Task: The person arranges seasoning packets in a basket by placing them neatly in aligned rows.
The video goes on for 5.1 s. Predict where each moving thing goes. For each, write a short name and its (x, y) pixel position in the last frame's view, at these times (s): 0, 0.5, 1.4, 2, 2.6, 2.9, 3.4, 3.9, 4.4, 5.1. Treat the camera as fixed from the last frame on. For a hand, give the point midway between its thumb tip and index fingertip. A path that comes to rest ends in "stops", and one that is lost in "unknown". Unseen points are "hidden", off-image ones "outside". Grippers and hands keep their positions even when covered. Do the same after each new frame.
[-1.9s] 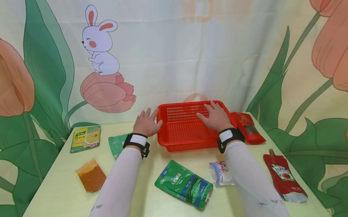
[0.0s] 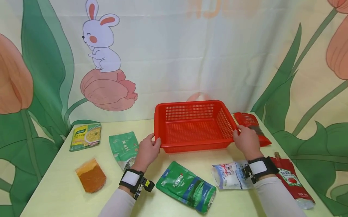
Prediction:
red plastic basket: (194, 127) (185, 128) stops
red dried chili pouch: (252, 127) (252, 127) (252, 127) (252, 127) (249, 125) (248, 125) (249, 124) (248, 125) (240, 119) (223, 119)
left hand: (156, 133) (148, 135) (143, 131) (165, 146) stops
right hand: (226, 127) (217, 129) (216, 127) (233, 127) (241, 131) (240, 133) (239, 132) (240, 132) (233, 127) (221, 128)

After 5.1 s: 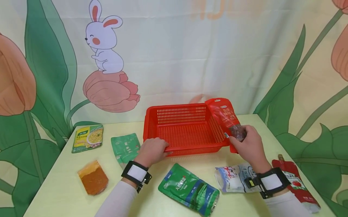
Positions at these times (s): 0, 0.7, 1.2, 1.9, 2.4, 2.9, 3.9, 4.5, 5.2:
red dried chili pouch: (227, 122) (214, 129) (209, 132) (198, 135) (193, 137) (189, 139) (205, 170) (212, 131) (214, 114)
left hand: (165, 148) (165, 148) (172, 147) (196, 139) (196, 139) (191, 139) (201, 166) (180, 142) (168, 147)
right hand: (224, 130) (211, 138) (207, 142) (198, 150) (194, 152) (193, 152) (200, 145) (210, 113) (211, 105)

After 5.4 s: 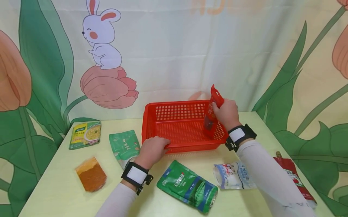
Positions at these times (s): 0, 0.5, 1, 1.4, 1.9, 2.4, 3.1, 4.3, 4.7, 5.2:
white and blue salt pouch: (237, 175) (237, 175) (237, 175) (237, 175) (237, 175) (237, 175) (235, 174) (239, 163) (235, 162) (232, 165)
left hand: (166, 143) (166, 144) (166, 143) (166, 144) (166, 143) (166, 144) (166, 144) (182, 144) (202, 157) (209, 164)
right hand: (206, 105) (200, 109) (201, 110) (202, 111) (208, 128) (204, 163) (216, 169) (213, 162) (208, 166) (205, 171)

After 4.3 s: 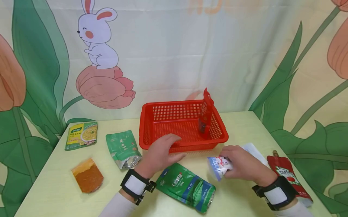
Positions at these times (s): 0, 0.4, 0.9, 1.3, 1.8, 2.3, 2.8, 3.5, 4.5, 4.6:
white and blue salt pouch: (237, 162) (232, 162) (229, 164) (227, 162) (217, 152) (209, 146) (218, 152) (216, 150) (188, 113) (187, 112)
left hand: (180, 143) (199, 157) (207, 163) (205, 161) (198, 154) (192, 150) (198, 155) (195, 155) (172, 143) (171, 144)
right hand: (211, 161) (205, 166) (202, 170) (199, 168) (199, 159) (211, 156) (212, 141) (207, 138) (182, 109) (181, 108)

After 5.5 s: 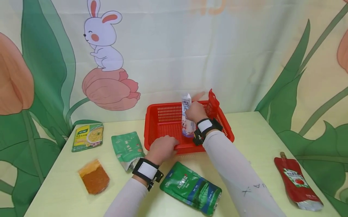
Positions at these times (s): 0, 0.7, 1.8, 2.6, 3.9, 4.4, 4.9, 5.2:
white and blue salt pouch: (187, 116) (189, 118) (196, 119) (198, 119) stops
green salt pouch with blue stripe: (191, 188) (191, 188) (191, 188) (191, 188) (191, 188) (191, 188) (202, 198) (203, 194)
left hand: (174, 146) (175, 146) (174, 146) (174, 146) (181, 152) (172, 161) (176, 171) (177, 166)
right hand: (182, 112) (185, 117) (190, 122) (193, 132) (199, 145) stops

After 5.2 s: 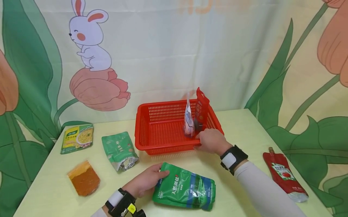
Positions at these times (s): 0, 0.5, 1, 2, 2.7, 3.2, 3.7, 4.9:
green salt pouch with blue stripe: (184, 187) (184, 183) (172, 170) (167, 162) (173, 145) (177, 132) (176, 131) (167, 128)
left hand: (169, 164) (173, 167) (167, 157) (165, 149) (162, 118) (177, 135) (174, 133) (163, 130)
right hand: (191, 143) (191, 143) (187, 143) (161, 159) (164, 148) unknown

